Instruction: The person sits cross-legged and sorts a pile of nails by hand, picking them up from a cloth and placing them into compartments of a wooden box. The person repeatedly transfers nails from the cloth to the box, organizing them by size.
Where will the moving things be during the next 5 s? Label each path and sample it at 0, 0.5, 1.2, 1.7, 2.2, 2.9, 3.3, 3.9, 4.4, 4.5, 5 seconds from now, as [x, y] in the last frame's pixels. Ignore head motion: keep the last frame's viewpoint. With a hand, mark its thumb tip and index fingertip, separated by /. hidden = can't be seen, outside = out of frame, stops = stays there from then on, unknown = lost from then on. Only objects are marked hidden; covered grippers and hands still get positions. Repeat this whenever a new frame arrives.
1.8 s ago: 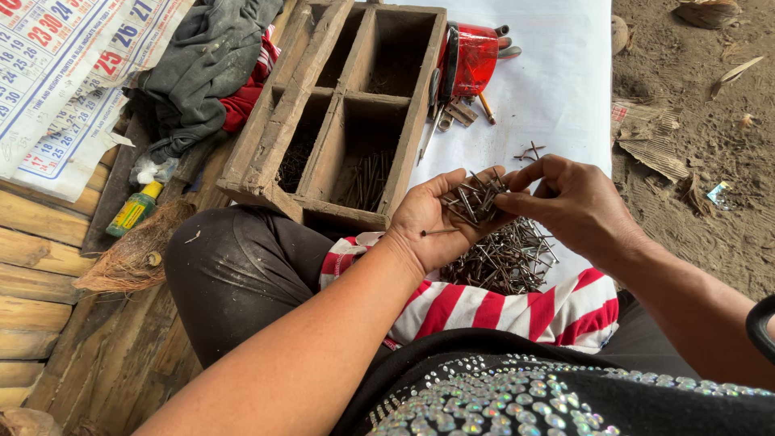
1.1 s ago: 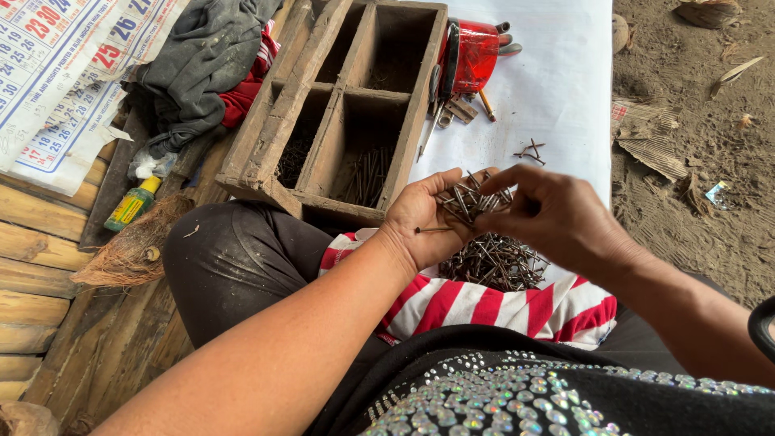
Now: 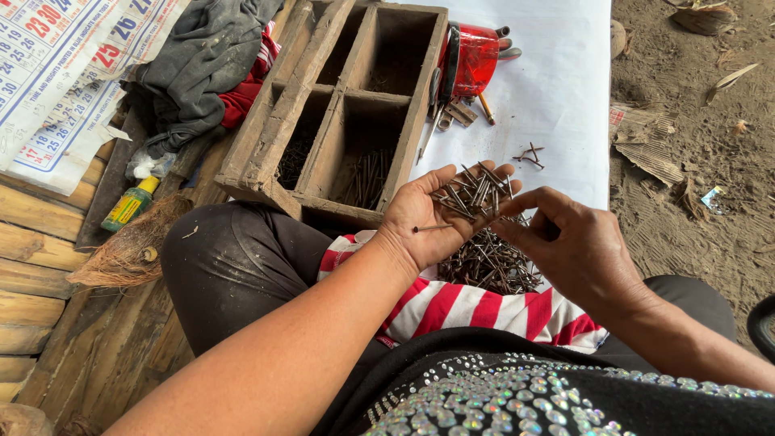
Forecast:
handful of short rusty nails: [473, 195] [475, 197] [473, 200] [474, 199] [474, 195] [480, 187] [479, 181] [457, 232] [474, 262] [471, 272] [455, 270]
single short nail: hidden hidden hidden [505, 218] [531, 178] [539, 140] hidden hidden hidden hidden hidden
left hand: [453, 170]/[491, 161] [456, 171]/[498, 165] [456, 178]/[493, 172] [458, 175]/[499, 168] [458, 173]/[496, 169] [467, 163]/[503, 162] [465, 157]/[500, 157] [456, 208]/[479, 211] [469, 236]/[490, 241] [469, 250]/[487, 255] [458, 255]/[479, 264]
right hand: [501, 232]/[508, 212] [497, 226]/[515, 220] [495, 220]/[503, 222] [505, 227]/[509, 212] [546, 184]/[531, 196] [569, 123]/[557, 119] [516, 180]/[517, 163] [465, 223]/[470, 218] [451, 258]/[461, 248] [455, 265]/[464, 257] [444, 282]/[462, 261]

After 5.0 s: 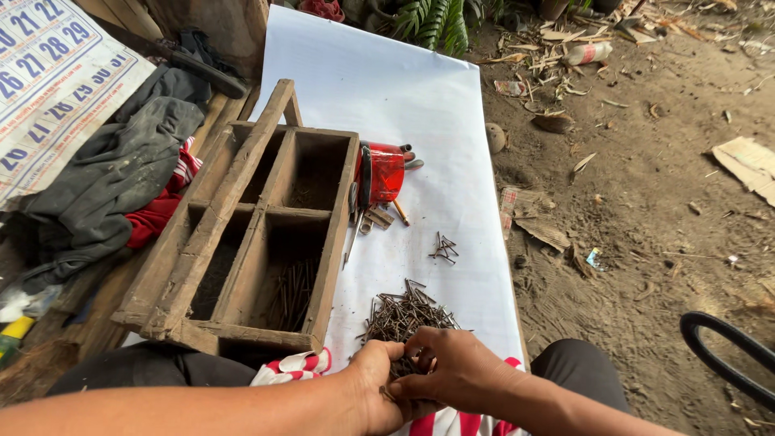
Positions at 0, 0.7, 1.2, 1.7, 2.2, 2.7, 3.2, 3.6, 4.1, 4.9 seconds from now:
handful of short rusty nails: [406, 367] [411, 367] [409, 365] [419, 334] [415, 302] [411, 294] stops
left hand: [407, 350]/[429, 358] [403, 339]/[432, 355] [406, 349]/[432, 364] [409, 304]/[434, 310] [409, 270]/[425, 264] [408, 273]/[431, 268] [402, 263]/[436, 259] [399, 268]/[430, 258] [397, 265]/[428, 255] [409, 270]/[444, 262]
right hand: [398, 394]/[412, 361] [396, 364]/[406, 349] [401, 374]/[411, 362] [414, 317]/[409, 315] [406, 285]/[403, 288] [410, 282]/[398, 268] [423, 264]/[410, 255] [449, 250]/[454, 250] [453, 313]/[451, 311] [411, 329]/[404, 317]

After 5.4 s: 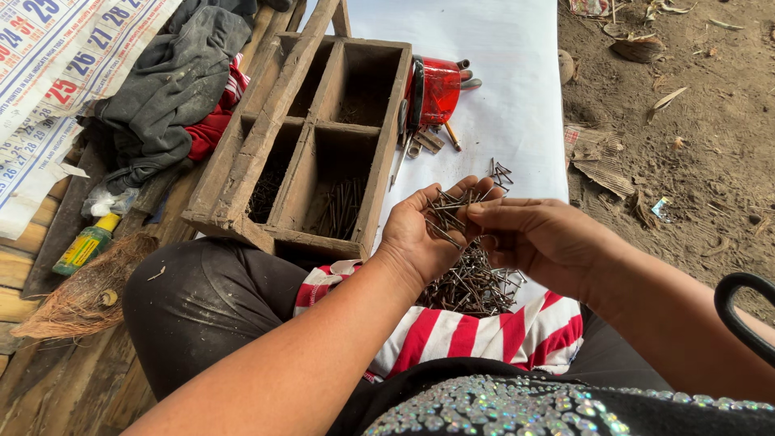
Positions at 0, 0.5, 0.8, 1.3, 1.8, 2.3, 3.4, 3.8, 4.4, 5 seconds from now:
handful of short rusty nails: [452, 213] [459, 221] [455, 228] [509, 234] [534, 223] hidden [453, 197] [434, 161] [348, 70] [294, 25]
left hand: [435, 188]/[473, 180] [440, 198]/[475, 188] [440, 205]/[472, 195] [489, 177]/[518, 207] [578, 205]/[542, 219] [586, 225]/[555, 214] [448, 152]/[476, 138] [429, 120]/[459, 104] [341, 49]/[365, 37] [279, 10]/[302, 6]
right hand: [476, 203]/[468, 214] [498, 208]/[510, 219] [482, 212]/[495, 205] [502, 214]/[507, 213] [523, 175]/[489, 171] [526, 184]/[498, 172] [433, 138]/[433, 161] [413, 111]/[432, 121] [322, 32]/[333, 44] outside/[276, 7]

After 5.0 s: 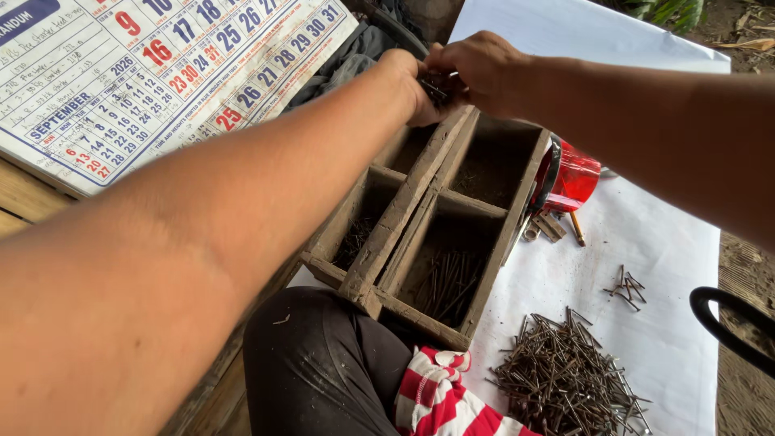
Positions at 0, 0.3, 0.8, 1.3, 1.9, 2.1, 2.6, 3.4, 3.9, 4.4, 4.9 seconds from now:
handful of short rusty nails: [436, 87] [428, 104] [418, 115] hidden hidden hidden hidden hidden hidden hidden hidden
left hand: [423, 68]/[447, 69] [418, 82]/[440, 82] [390, 83]/[403, 102] [403, 78]/[404, 118] [514, 99]/[512, 120] [548, 193]/[544, 216] [552, 387]/[536, 350] [546, 417]/[539, 352] [544, 414]/[537, 350] [547, 412]/[537, 351] [549, 410]/[540, 350]
right hand: [431, 57]/[426, 70] [422, 69]/[413, 91] [416, 66]/[417, 95] [420, 58]/[413, 90] [537, 100]/[504, 123] [576, 183]/[539, 202] [559, 376]/[553, 317] [553, 411]/[553, 347] [576, 393]/[564, 355] [576, 397]/[568, 356] [582, 390]/[574, 350]

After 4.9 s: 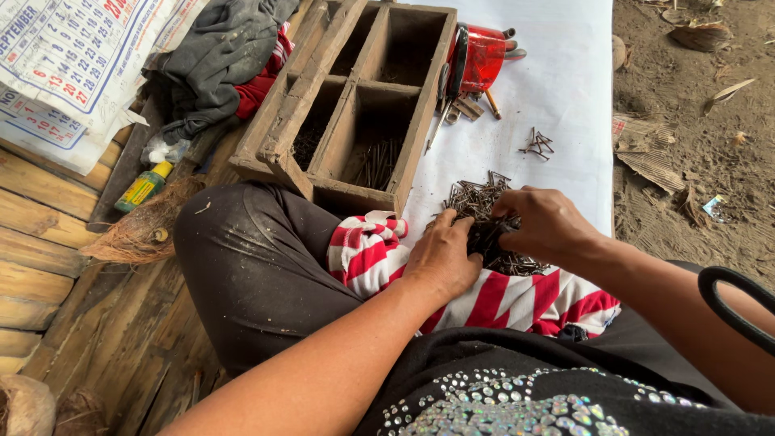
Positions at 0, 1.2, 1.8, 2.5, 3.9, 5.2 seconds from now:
handful of long rusty nails: hidden [513, 229] [531, 216] [492, 191] [488, 201] [488, 200]
left hand: [477, 261]/[468, 216] [473, 252]/[466, 216] [467, 244]/[464, 214] [499, 137]/[559, 148] [486, 164]/[531, 161] [477, 168]/[524, 162]
right hand: [504, 239]/[497, 210] [503, 245]/[499, 225] [530, 216]/[528, 206] [499, 166]/[494, 176] [514, 203]/[503, 183] [525, 189]/[523, 191]

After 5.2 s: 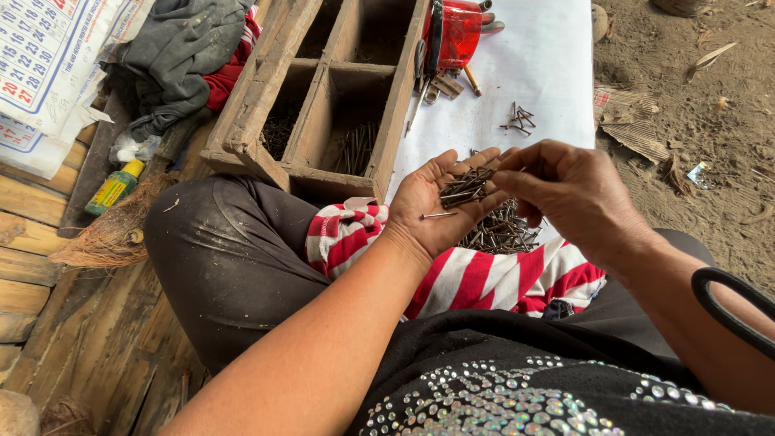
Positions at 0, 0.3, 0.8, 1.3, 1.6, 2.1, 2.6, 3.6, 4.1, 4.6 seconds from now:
handful of long rusty nails: [466, 188] [467, 188] [473, 188] [475, 201] [476, 200] [469, 188] [467, 189] [465, 184] stops
small bunch of a few nails: hidden [541, 167] [544, 173] [546, 179] [543, 177] [556, 183] [559, 185] [563, 188] [541, 198] [543, 202]
left hand: [453, 155]/[500, 146] [451, 154]/[498, 146] [455, 152]/[508, 148] [462, 163]/[515, 167] [463, 163]/[516, 167] [450, 154]/[501, 150] [450, 156]/[498, 152] [446, 152]/[498, 144] [440, 149]/[491, 143] [443, 149]/[497, 144]
right hand: [501, 175]/[500, 177] [553, 145]/[540, 150] [547, 143]/[540, 156] [513, 192]/[501, 176] [511, 186]/[507, 178] [539, 157]/[531, 160] [517, 163]/[509, 169] [552, 153]/[549, 157] [530, 169]/[526, 179] [521, 170]/[518, 181]

